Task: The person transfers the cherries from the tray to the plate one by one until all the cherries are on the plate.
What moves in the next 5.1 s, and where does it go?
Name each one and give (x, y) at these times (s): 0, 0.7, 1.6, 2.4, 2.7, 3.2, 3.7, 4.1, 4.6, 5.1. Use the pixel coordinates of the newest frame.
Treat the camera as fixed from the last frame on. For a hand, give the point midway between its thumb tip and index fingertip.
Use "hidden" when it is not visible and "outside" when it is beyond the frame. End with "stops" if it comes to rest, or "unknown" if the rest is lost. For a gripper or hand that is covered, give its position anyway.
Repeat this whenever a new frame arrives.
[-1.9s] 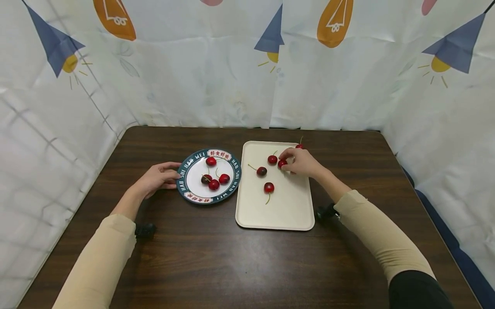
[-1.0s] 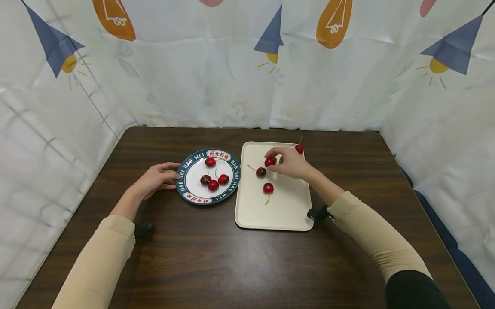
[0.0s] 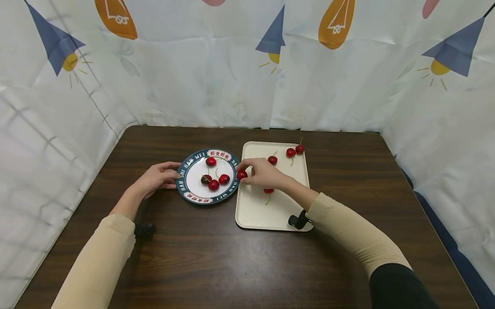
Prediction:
red cherry: (242, 175) (232, 181) (224, 184) stops
dark red cherry: (263, 172) (263, 172) (263, 172) (263, 172) (264, 171) (265, 173) (265, 169) (254, 171) (242, 174) (236, 177)
right hand: (231, 177) (221, 184) (225, 176) (250, 169) (255, 172) (255, 176) (255, 172) (244, 173) (231, 176) (225, 179)

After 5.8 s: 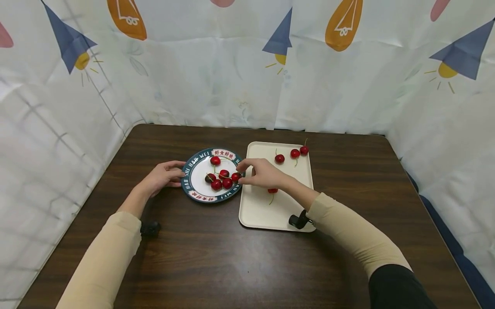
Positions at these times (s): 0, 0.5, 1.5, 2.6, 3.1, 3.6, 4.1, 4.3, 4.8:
dark red cherry: (236, 178) (223, 165) stops
red cherry: (295, 154) (295, 154) (295, 154) (292, 160) (291, 162) (285, 159) (276, 159) (272, 161) (266, 164)
right hand: (231, 177) (246, 171) (280, 156) (284, 159) (283, 162) (277, 160) (268, 161) (265, 161) (258, 164)

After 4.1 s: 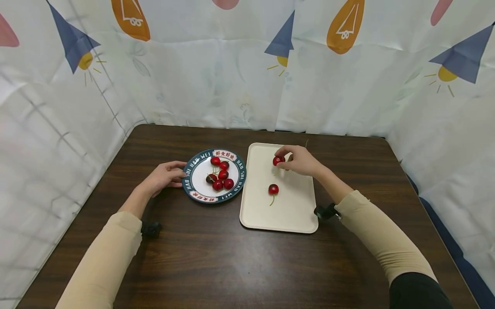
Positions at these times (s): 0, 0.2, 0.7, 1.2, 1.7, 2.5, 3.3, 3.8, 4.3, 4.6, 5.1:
red cherry: (277, 160) (273, 162) (267, 165) (263, 167) (250, 170) (232, 168) stops
right hand: (269, 162) (266, 162) (259, 165) (254, 168) (240, 171) (239, 170) (268, 166) (278, 163) (280, 164) (279, 166) (276, 171)

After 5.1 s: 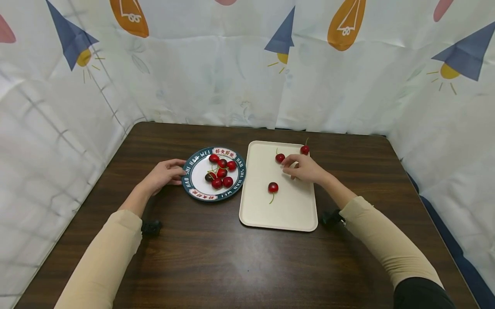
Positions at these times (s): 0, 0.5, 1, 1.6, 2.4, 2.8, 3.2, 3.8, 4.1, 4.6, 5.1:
red cherry: (273, 187) (273, 187) (273, 187) (273, 187) (270, 182) (261, 178) (249, 179) (241, 181) (237, 183) (237, 180) (234, 173)
right hand: (276, 169) (271, 173) (267, 184) (265, 189) (261, 185) (252, 181) (240, 181) (232, 182) (227, 184) (232, 181) (247, 177)

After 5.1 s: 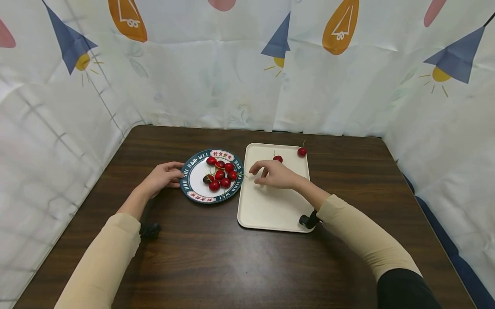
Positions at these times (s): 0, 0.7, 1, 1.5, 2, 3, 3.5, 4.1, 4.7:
right hand: (245, 178) (254, 176) (256, 176) (261, 173) (265, 172) (264, 177) (268, 162) (269, 160) (265, 166)

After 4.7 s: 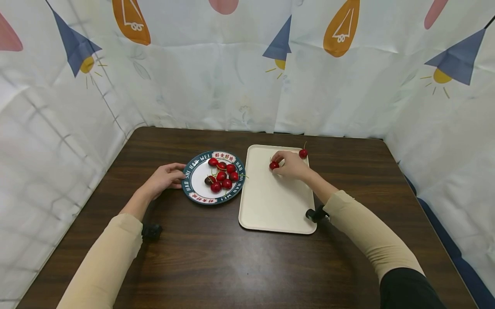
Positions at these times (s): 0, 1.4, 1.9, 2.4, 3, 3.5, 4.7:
red cherry: (274, 166) (250, 175) (244, 176) (239, 179) stops
right hand: (266, 167) (240, 177) (234, 178) (230, 180) (244, 176) (255, 175) (271, 171)

